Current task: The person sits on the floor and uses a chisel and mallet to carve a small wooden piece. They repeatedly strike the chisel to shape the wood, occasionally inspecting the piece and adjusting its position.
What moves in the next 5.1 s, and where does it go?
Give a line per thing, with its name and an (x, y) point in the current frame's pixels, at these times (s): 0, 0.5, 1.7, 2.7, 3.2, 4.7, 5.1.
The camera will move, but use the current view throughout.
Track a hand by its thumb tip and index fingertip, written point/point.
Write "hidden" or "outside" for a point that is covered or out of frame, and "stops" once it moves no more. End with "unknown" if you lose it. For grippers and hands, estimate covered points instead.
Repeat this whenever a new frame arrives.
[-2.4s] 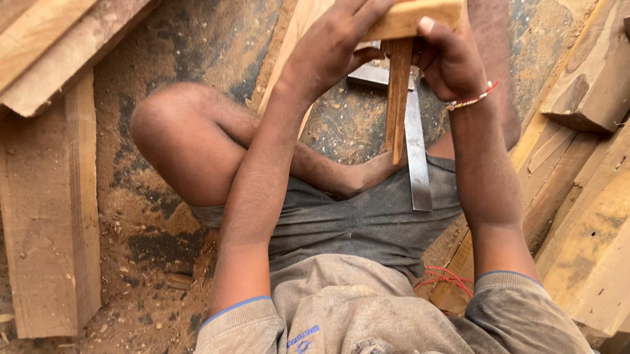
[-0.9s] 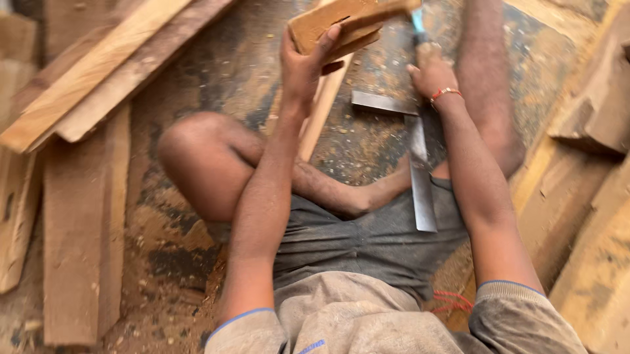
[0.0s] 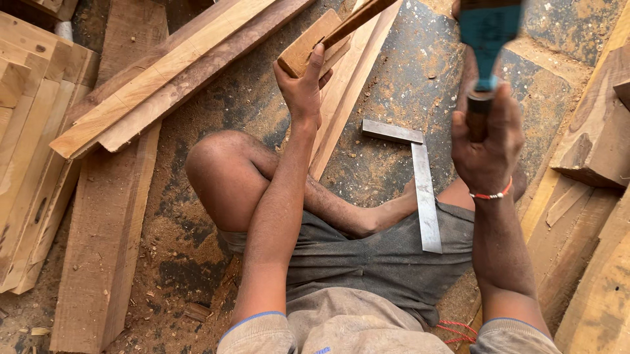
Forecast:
wooden marking gauge: (323, 41) (321, 41) (321, 42) (321, 47) (319, 46) (335, 54) (355, 60)
blue chisel with wooden handle: (485, 74) (474, 77) (454, 61) (502, 69) (461, 70) (436, 96) (435, 98)
left hand: (319, 52)/(298, 52) (319, 53)/(296, 52) (316, 52)/(291, 51) (315, 53)/(292, 54) (315, 52)/(294, 52) (333, 68)/(304, 45) (353, 85)/(327, 49)
right hand: (460, 110)/(503, 80) (457, 121)/(493, 84) (444, 124)/(471, 84) (467, 115)/(514, 75) (448, 120)/(473, 83) (428, 124)/(439, 112) (424, 122)/(431, 120)

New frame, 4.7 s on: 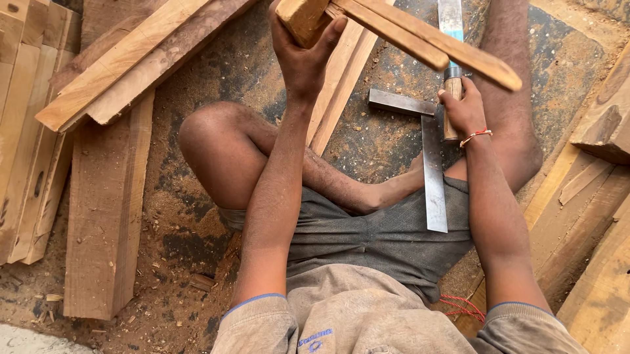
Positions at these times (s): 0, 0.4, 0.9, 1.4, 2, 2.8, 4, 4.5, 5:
wooden marking gauge: (340, 12) (362, 18) (407, 48) (405, 62) (405, 63) (354, 20) (438, 111) (447, 121) (453, 111)
blue chisel with wooden handle: (452, 61) (451, 64) (521, 51) (531, 33) (553, 26) (514, 13) (443, 34) stops
left hand: (338, 29)/(305, 0) (359, 49)/(331, 5) (395, 75)/(389, 45) (382, 85)/(397, 61) (380, 85)/(395, 62) (352, 56)/(331, 14) (421, 146)/(416, 92) (430, 157)/(417, 100) (414, 133)/(418, 138)
right hand: (440, 93)/(453, 79) (436, 91)/(444, 88) (492, 80)/(541, 40) (566, 106)/(566, 42) (552, 97)/(554, 31) (500, 61)/(516, 18) (472, 95)/(466, 91) (492, 103)/(479, 99) (511, 130)/(454, 103)

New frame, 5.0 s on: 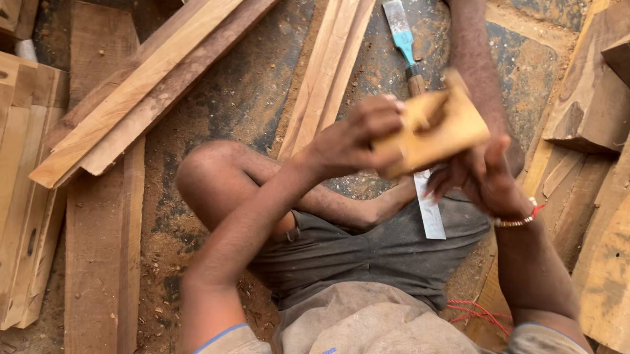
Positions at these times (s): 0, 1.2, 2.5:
wooden marking gauge: (433, 128) (388, 43) (389, 31)
left hand: (401, 150)/(405, 157) (338, 97)/(324, 69) (340, 96)/(323, 70)
right hand: (488, 141)/(433, 120) (369, 24)/(387, 17) (399, 38)/(399, 14)

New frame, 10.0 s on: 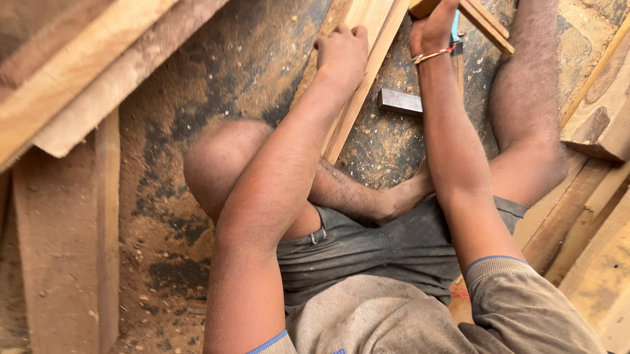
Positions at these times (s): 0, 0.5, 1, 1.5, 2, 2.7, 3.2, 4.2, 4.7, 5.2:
wooden marking gauge: hidden hidden outside (429, 10) (451, 5) outside outside outside outside outside
left hand: (361, 66)/(349, 24) (362, 66)/(345, 29) outside (399, 8)/(399, 4) outside outside outside outside unknown

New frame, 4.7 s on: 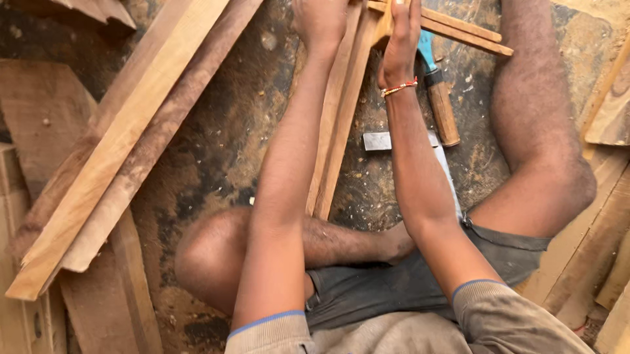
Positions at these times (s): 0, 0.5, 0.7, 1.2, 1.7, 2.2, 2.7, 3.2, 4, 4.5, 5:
wooden marking gauge: (396, 14) (397, 4) (397, 18) (393, 25) (395, 21) (399, 11) (403, 44) (298, 74) (346, 76) (355, 70) (358, 72)
blue chisel with wooden handle: (430, 67) (430, 67) (430, 67) (430, 67) (430, 67) (430, 67) (430, 67) (430, 67) (436, 80) (465, 135) (432, 119)
right hand: outside outside outside outside outside (393, 6)/outside (432, 64)/(439, 6) (451, 104)/(458, 94) (446, 118)/(461, 89) (456, 147)/(474, 116) (458, 145)/(470, 120)

